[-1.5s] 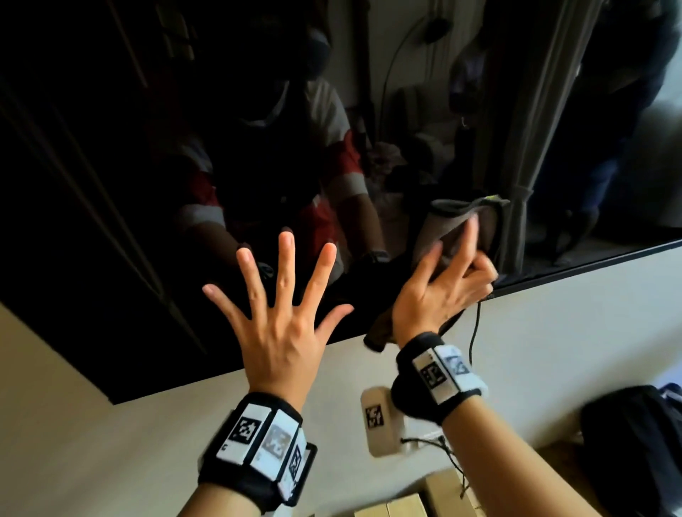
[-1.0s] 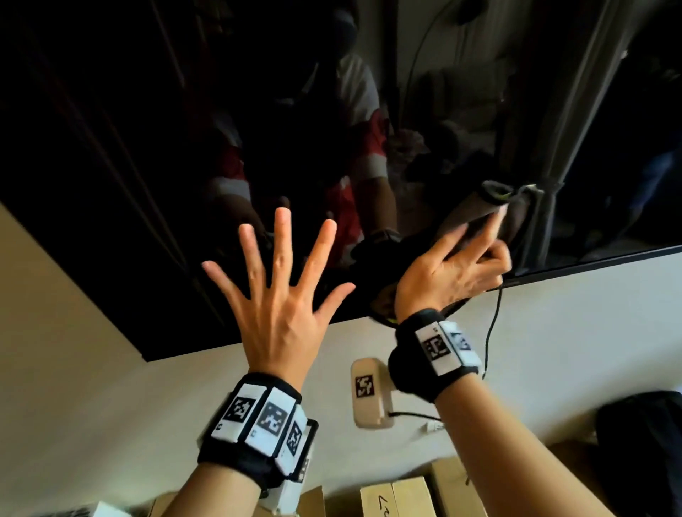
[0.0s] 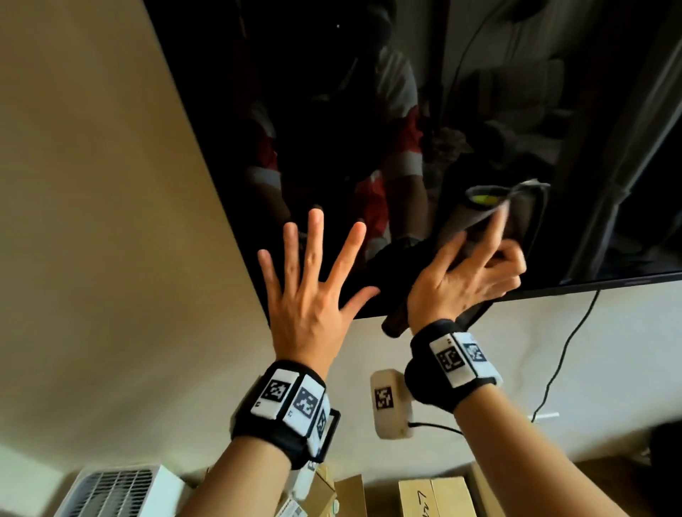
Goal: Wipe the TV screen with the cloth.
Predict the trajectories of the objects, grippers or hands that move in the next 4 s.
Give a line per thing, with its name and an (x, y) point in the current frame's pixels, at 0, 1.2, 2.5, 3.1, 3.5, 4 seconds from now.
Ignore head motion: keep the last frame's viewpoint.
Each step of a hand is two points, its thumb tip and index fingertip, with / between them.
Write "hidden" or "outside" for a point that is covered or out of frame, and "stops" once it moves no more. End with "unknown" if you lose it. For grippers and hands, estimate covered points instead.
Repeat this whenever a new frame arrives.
gray and yellow cleaning cloth: (488, 232) (341, 288) (590, 268) outside outside outside
left hand: (372, 283)/(349, 224) (278, 334)/(267, 299) (434, 310)/(395, 303) (534, 295)/(492, 290) (624, 282)/(572, 294) outside/(673, 279)
right hand: (466, 235)/(508, 209) (307, 298)/(278, 285) (542, 284)/(529, 273) (635, 276)/(631, 266) outside outside

